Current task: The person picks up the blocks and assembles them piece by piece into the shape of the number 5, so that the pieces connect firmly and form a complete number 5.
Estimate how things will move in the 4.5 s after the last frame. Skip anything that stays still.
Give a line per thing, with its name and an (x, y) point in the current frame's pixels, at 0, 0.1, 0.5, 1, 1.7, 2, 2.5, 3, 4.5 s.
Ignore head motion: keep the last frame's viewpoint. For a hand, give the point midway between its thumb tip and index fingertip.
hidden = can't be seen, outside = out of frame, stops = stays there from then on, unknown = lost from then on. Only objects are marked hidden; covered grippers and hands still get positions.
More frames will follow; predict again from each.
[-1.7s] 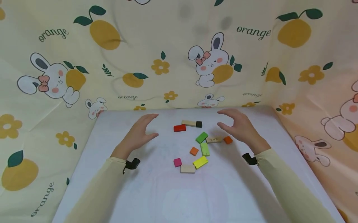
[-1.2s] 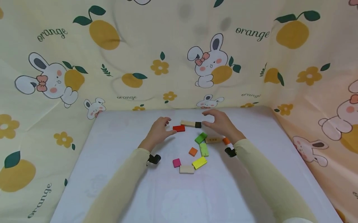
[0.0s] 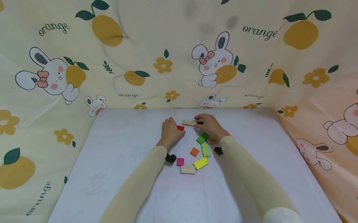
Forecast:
left hand: (182, 126) (181, 126) (180, 127) (179, 128) (178, 127) (179, 126) (179, 126) (180, 126) (189, 128)

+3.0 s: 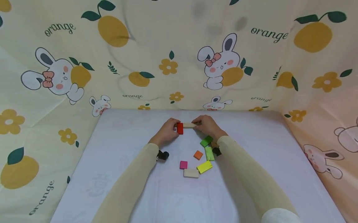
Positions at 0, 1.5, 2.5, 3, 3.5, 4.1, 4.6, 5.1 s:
left hand: (183, 128) (193, 131) (191, 129) (191, 129) (191, 129) (192, 125) (189, 121) (206, 138)
right hand: (196, 125) (207, 127) (203, 125) (203, 126) (203, 126) (202, 124) (207, 121) (211, 119)

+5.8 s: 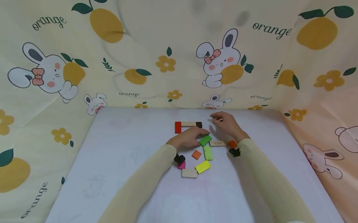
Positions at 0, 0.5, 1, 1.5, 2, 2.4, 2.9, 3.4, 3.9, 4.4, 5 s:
green rectangular block: (205, 140) (202, 140) (183, 134) (177, 140) stops
left hand: (208, 139) (205, 138) (187, 134) (181, 138) stops
right hand: (215, 118) (219, 119) (219, 119) (219, 118) (219, 118) (220, 119) (220, 119) (221, 130) (223, 142) (222, 144) (220, 137)

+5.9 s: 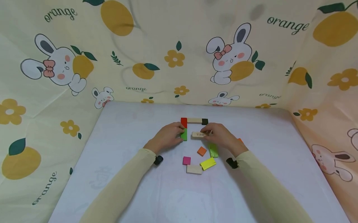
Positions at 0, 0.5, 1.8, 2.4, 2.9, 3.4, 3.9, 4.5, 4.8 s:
orange square block: (240, 140) (240, 140) (240, 140) (240, 140) (240, 140) (240, 140) (239, 142) (228, 136) (219, 134)
left hand: (187, 136) (187, 136) (189, 135) (193, 139) (194, 143) stops
right hand: (206, 135) (202, 137) (199, 138) (200, 138) (203, 135) (240, 131) (240, 142) (231, 136) (221, 134)

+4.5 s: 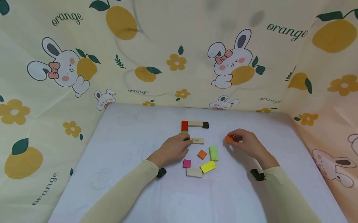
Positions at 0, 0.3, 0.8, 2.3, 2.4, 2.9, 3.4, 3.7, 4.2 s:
orange square block: (229, 139) (220, 137) (209, 140) stops
right hand: (231, 140) (222, 137) (211, 140) (208, 142) (209, 141) (221, 151) (218, 155) (217, 155) (215, 156)

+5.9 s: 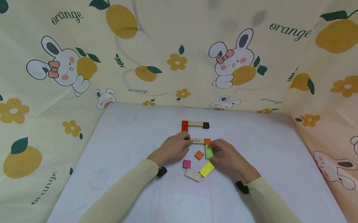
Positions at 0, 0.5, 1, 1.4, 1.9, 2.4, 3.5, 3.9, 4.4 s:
left hand: (194, 146) (194, 146) (195, 146) (194, 146) (195, 146) (196, 143) (210, 170) (209, 170) (208, 165)

